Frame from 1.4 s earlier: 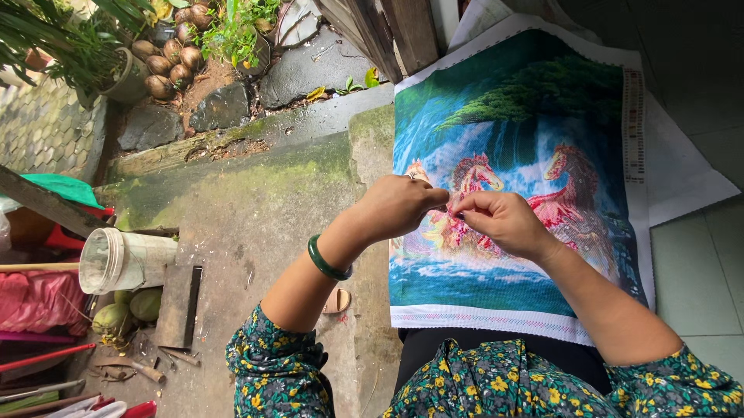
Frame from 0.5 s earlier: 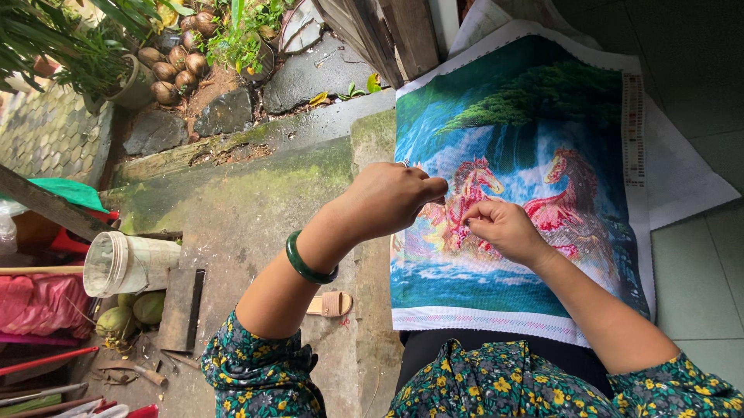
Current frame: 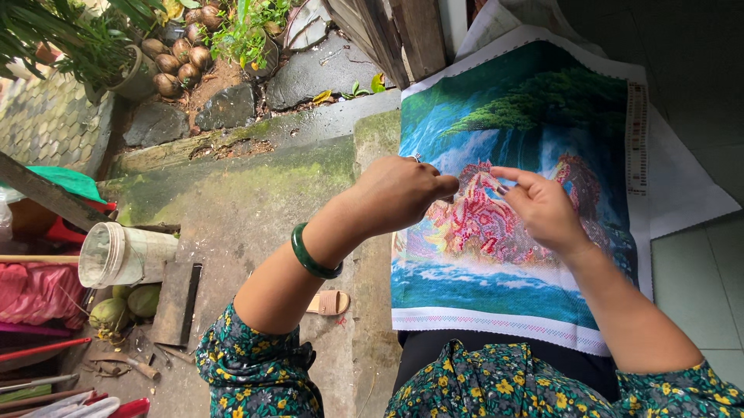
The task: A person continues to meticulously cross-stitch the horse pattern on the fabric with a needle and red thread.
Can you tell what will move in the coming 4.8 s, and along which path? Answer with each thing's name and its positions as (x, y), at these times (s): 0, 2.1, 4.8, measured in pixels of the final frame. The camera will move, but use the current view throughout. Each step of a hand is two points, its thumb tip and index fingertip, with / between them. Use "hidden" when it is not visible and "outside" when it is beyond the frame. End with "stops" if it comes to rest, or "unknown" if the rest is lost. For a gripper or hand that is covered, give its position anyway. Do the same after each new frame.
red embroidery thread: (465, 193) hidden (656, 188)
left hand: (430, 189)/(445, 197) (360, 300)/(383, 294) (469, 372)/(523, 345)

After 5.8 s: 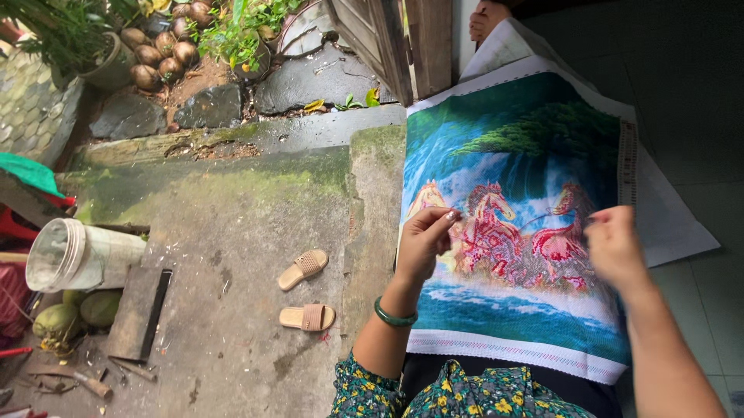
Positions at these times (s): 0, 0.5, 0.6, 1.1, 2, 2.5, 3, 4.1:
red embroidery thread: (523, 223) (442, 232) (441, 230) (443, 223) (460, 237) (461, 240) (470, 244) (461, 243)
left hand: (454, 217)/(458, 216) (424, 212)/(427, 204) (424, 211)/(427, 205) (438, 217)/(442, 208) (453, 236)/(461, 226) (453, 234)/(457, 233) (465, 238)/(466, 237) (451, 237)/(455, 241)
right hand: (595, 226)/(597, 220) (466, 246)/(455, 241) (457, 241)/(447, 235) (445, 226)/(438, 217) (471, 237)/(462, 231) (466, 247)/(473, 227) (474, 248)/(476, 249) (470, 250)/(466, 246)

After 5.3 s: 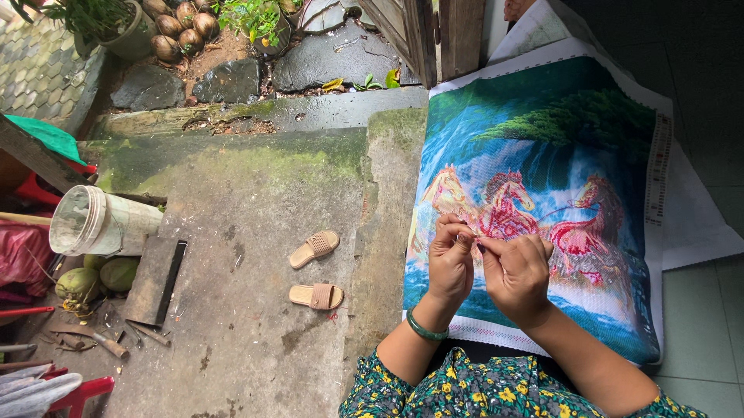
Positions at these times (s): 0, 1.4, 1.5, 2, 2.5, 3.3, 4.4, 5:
small sewing needle: (477, 240) (475, 243) (475, 243) (476, 241) (482, 238) (483, 237) (484, 240) (490, 233)
left hand: (465, 230)/(471, 236) (463, 234)/(469, 240) (463, 233)/(468, 239) (466, 231)/(471, 235) (480, 236)/(479, 229) (478, 233)/(476, 226) (480, 240)/(479, 231) (482, 245)/(480, 235)

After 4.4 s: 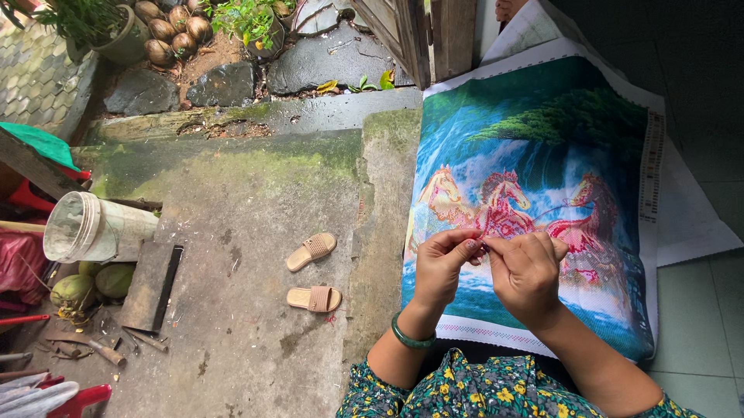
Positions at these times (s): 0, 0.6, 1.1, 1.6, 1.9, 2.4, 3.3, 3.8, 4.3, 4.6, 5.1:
red embroidery thread: (480, 240) (485, 237) (477, 237) (477, 231) (478, 237) (473, 243) (458, 232) (466, 238) stops
left hand: (476, 240)/(475, 231) (479, 245)/(476, 235) (478, 248)/(466, 235) (465, 240)/(467, 222) (477, 245)/(478, 234) (467, 238)/(469, 239) (450, 228)/(451, 233) (461, 236)/(461, 238) (460, 238)/(461, 241) stops
right hand: (491, 242)/(487, 242) (493, 241)/(488, 232) (495, 245)/(482, 234) (499, 245)/(484, 234) (494, 249)/(482, 238) (478, 247)/(481, 244) (477, 254)/(474, 245) (473, 252)/(471, 244) (481, 249)/(474, 248) (479, 255)/(471, 250) (481, 257)/(470, 252)

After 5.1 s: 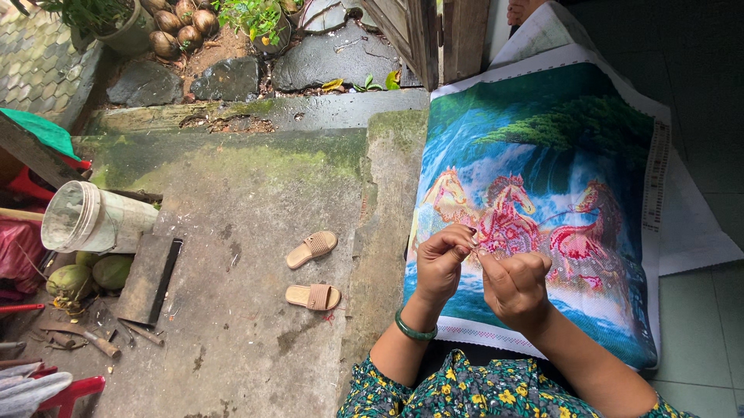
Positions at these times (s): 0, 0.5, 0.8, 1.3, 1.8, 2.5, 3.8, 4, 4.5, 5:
red embroidery thread: (474, 243) (473, 244) (474, 245) (474, 246) (473, 245) (479, 242) (482, 245) (486, 243) (543, 208) (552, 215)
small sewing needle: (477, 252) (476, 254) (475, 255) (474, 253) (473, 251) (480, 245) (481, 248) (481, 245) (491, 243) (493, 259)
left hand: (469, 244)/(469, 247) (470, 245)/(469, 248) (470, 246)/(470, 248) (468, 246)/(468, 248) (470, 244)/(469, 246) (481, 245)/(477, 237) (481, 252)/(477, 251) (478, 249)/(477, 245) (489, 247)/(485, 245) (490, 263)/(486, 266)
right hand: (489, 260)/(478, 255) (488, 260)/(477, 255) (490, 264)/(474, 256) (490, 266)/(472, 256) (490, 264)/(473, 253) (487, 249)/(483, 245) (491, 243)/(487, 243) (510, 245)/(499, 243) (597, 177)/(593, 172) (617, 161)/(578, 165)

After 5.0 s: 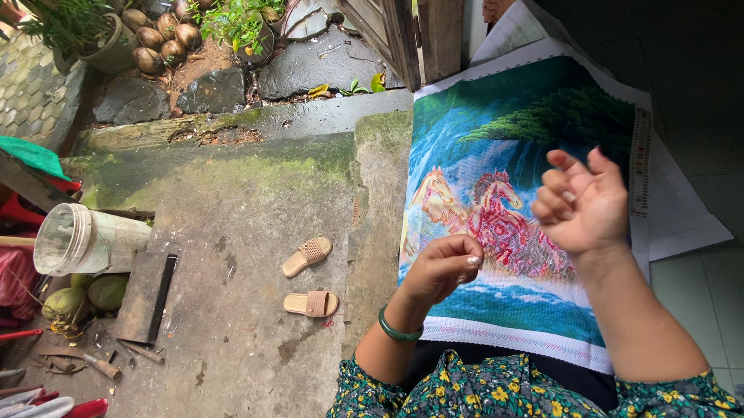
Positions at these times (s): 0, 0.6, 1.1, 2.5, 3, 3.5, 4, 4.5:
red embroidery thread: (535, 209) (466, 212) (457, 215) (574, 139) (578, 131) (584, 145) (476, 188) (459, 188)
small sewing needle: (480, 257) (445, 206) (456, 211) (438, 190) (446, 199) (456, 197) (475, 188) (468, 201)
left hand: (476, 260)/(474, 264) (442, 214)/(441, 212) (454, 217)/(455, 216) (434, 194)/(434, 189) (442, 206)/(438, 207) (455, 196)/(453, 199) (472, 184)/(476, 181) (460, 181)/(465, 184)
right hand: (595, 152)/(558, 158) (501, 208)/(496, 209) (461, 217)/(455, 227) unknown

